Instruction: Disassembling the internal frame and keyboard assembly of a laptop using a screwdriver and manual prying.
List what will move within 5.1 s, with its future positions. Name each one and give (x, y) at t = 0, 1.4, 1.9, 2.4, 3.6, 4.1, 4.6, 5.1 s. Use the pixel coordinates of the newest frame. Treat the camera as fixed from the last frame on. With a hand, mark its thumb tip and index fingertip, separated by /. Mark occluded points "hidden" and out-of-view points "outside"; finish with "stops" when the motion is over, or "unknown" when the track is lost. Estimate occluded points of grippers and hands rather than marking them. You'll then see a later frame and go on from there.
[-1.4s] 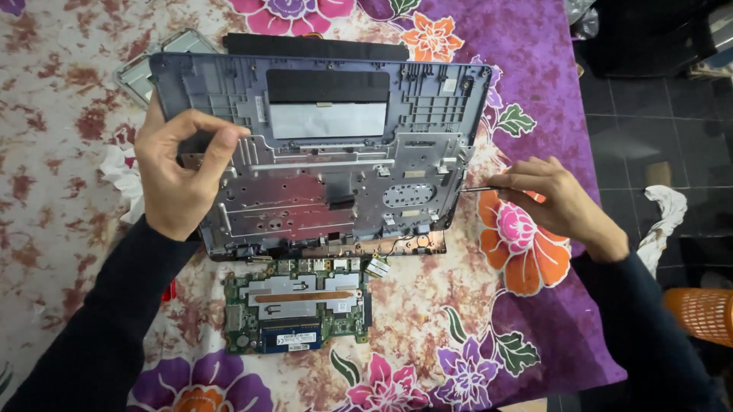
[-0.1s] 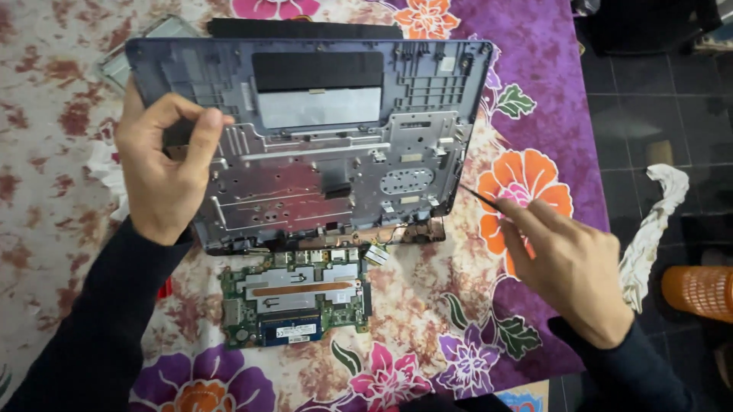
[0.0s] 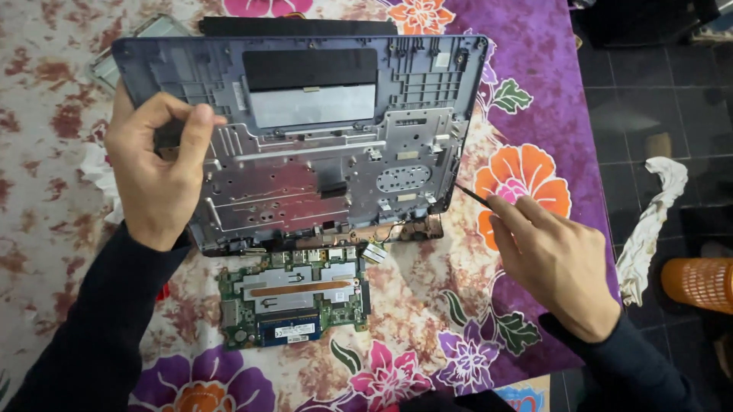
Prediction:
blue-grey laptop palmrest frame: (315, 134) (307, 130) (307, 134) (319, 138) (316, 133) (337, 125) (339, 127) (343, 133)
silver metal keyboard backing plate: (329, 180) (315, 178) (312, 181) (322, 187) (324, 179) (330, 177) (328, 176) (333, 181)
clear-handled screwdriver with black shaft: (486, 203) (487, 173) (564, 155) (406, 43) (368, 48) (391, 38) (391, 40) (399, 43)
left hand: (207, 104)/(206, 144) (180, 125)/(195, 148) (231, 130)/(182, 138) (256, 141)/(190, 126) (266, 144)/(201, 138) (220, 205)/(214, 141) (219, 212)/(194, 154) (215, 216)/(211, 165)
right hand: (494, 214)/(492, 201) (492, 186)/(472, 162) (570, 168)/(554, 149) (357, 28)/(416, 31) (365, 7)/(397, 41) outside/(419, 37) outside/(420, 38) outside/(433, 40)

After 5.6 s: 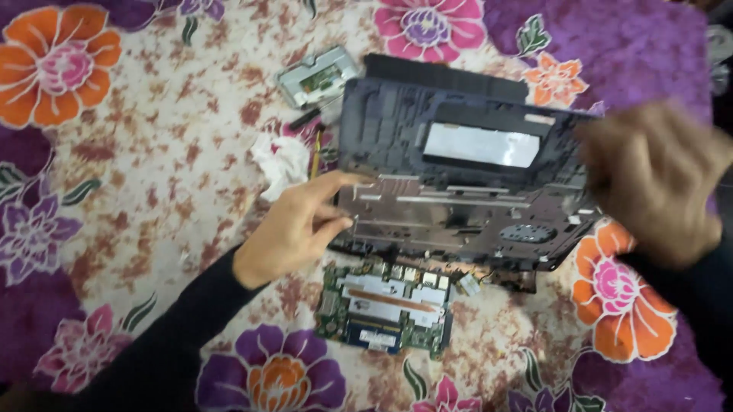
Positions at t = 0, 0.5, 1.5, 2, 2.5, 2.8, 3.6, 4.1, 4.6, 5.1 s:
silver metal keyboard backing plate: (470, 220) (459, 225) (459, 231) (460, 232) (461, 227) (458, 226) (459, 228) (455, 225) stops
clear-handled screwdriver with black shaft: (544, 140) (537, 181) (518, 192) (545, 206) (542, 184) (534, 177) (496, 173) (500, 165) (504, 156) (453, 156)
left hand: (349, 221)/(370, 189) (341, 229)/(362, 209) (342, 234)/(355, 215) (345, 229)/(371, 207) (343, 231)/(360, 208) (344, 232)/(356, 210) (345, 228)/(363, 207) (345, 228)/(359, 203) (344, 225)/(352, 209) (341, 228)/(350, 213)
right hand: (619, 126)/(591, 143) (519, 196)/(508, 173) (510, 205)/(506, 191) (555, 228)/(510, 193) (554, 197)/(546, 175) (553, 180)/(538, 172) (552, 165)/(504, 158) (507, 194)/(515, 178) (558, 141)/(512, 138) (503, 129)/(474, 143)

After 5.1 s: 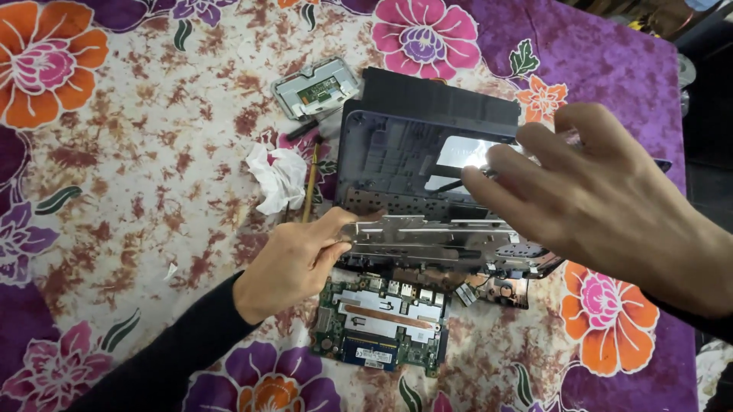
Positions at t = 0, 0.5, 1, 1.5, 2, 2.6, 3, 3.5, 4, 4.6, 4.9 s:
silver metal keyboard backing plate: (463, 241) (466, 244) (471, 247) (427, 239) (465, 250) (452, 250) (459, 240) (454, 229) (451, 243) (468, 259) (469, 273)
clear-handled screwdriver with black shaft: (467, 181) (457, 183) (445, 183) (447, 187) (449, 191) (573, 154) (598, 187) (620, 218) (608, 269) (613, 302) (616, 325)
left hand: (344, 245)/(354, 231) (346, 245)/(357, 233) (348, 247)/(362, 232) (346, 241)/(359, 223) (345, 246)/(364, 233) (348, 251)/(358, 238) (345, 247)/(350, 224) (325, 246)/(319, 207) (320, 249)/(315, 219) (341, 252)/(350, 235) (341, 262)/(354, 248)
right hand: (518, 157)/(489, 170) (507, 153)/(490, 172) (480, 158)/(456, 163) (473, 192)/(507, 212) (494, 175)/(457, 177) (542, 147)/(486, 171) (672, 209)/(634, 188) (593, 242)/(601, 212) (576, 257)/(597, 252) (587, 273)/(615, 268) (586, 287)/(614, 288)

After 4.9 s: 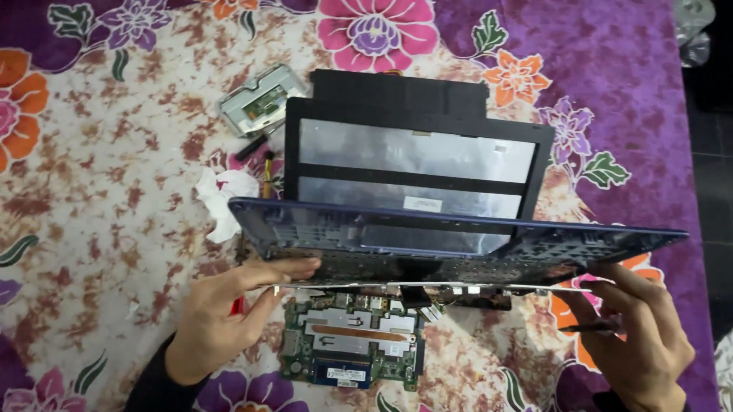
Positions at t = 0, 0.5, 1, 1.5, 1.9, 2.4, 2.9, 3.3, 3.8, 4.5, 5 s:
silver metal keyboard backing plate: (424, 287) (421, 287) (418, 256) (418, 249) (419, 257) (413, 251) (409, 253) (410, 249) stops
clear-handled screwdriver with black shaft: (596, 328) (594, 323) (598, 276) hidden hidden hidden hidden (589, 272) (597, 254) (608, 227) (601, 257)
left hand: (283, 291)/(290, 277) (282, 295)/(289, 293) (299, 263)/(294, 235) (292, 261)/(308, 243) (291, 268)/(314, 245) (293, 263)/(306, 250) (294, 253)/(285, 214) (294, 237)/(280, 201) (294, 232)/(275, 187) (280, 194)/(292, 164) (271, 218)/(293, 179)
right hand: (563, 288)/(592, 287) (589, 274)/(591, 291) (562, 262)/(581, 248) (542, 269)/(546, 252) (546, 276)/(543, 259) (539, 275)/(533, 234) (540, 274)/(553, 261) (545, 262)/(564, 264) (564, 257)/(569, 247) (571, 236)/(553, 207) (556, 249)/(562, 220)

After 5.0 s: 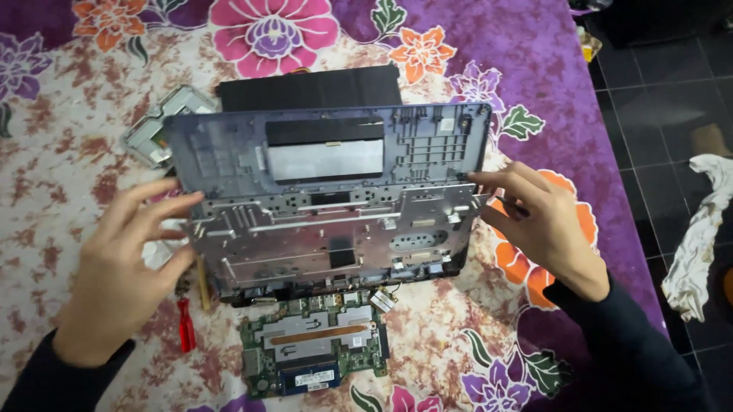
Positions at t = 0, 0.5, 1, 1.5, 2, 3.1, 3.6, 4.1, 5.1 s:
silver metal keyboard backing plate: (339, 240) (362, 231) (374, 251) (344, 257) (350, 256) (341, 248) (341, 249) (342, 247) (344, 242)
clear-handled screwdriver with black shaft: (512, 206) (547, 197) (541, 215) (538, 199) (490, 179) (475, 164) (436, 160) (422, 142) (550, 209)
left hand: (188, 244)/(199, 200) (312, 229)/(312, 183) (368, 253)/(372, 224) (376, 248)/(375, 237) (366, 252)/(376, 229) (318, 242)/(319, 219) (317, 252)/(327, 237) (323, 257)/(326, 237) (311, 261)/(295, 226)
right hand: (475, 208)/(471, 179) (524, 192)/(521, 189) (553, 219)/(538, 209) (553, 222)/(549, 192) (530, 183)/(494, 174) (506, 179)/(482, 155) (468, 152)/(442, 141) (471, 112)/(426, 125) (566, 213)/(561, 212)

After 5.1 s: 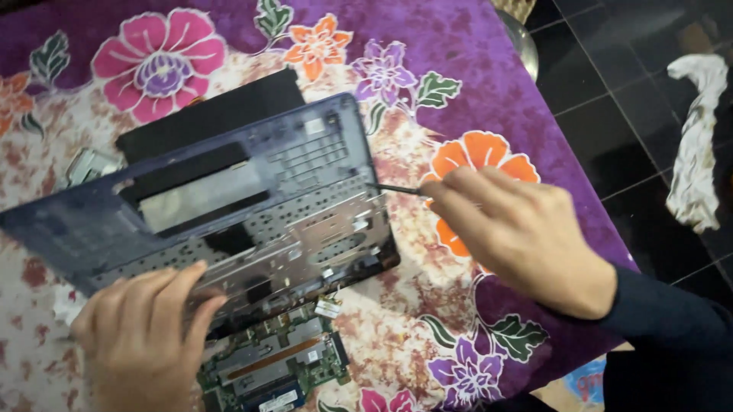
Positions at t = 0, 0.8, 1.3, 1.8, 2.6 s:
silver metal keyboard backing plate: (258, 271) (262, 289) (252, 285) (253, 289) (246, 282)
clear-handled screwdriver with black shaft: (421, 192) (422, 199) (409, 189) (417, 179) (423, 161)
left hand: (226, 300)/(195, 272) (229, 320)/(207, 296) (225, 314)/(217, 290) (226, 320)/(218, 294) (224, 312)/(211, 280)
right hand: (437, 193)/(434, 193) (433, 214)/(432, 200) (422, 193)/(419, 187) (427, 186)/(425, 178) (428, 172)/(417, 159)

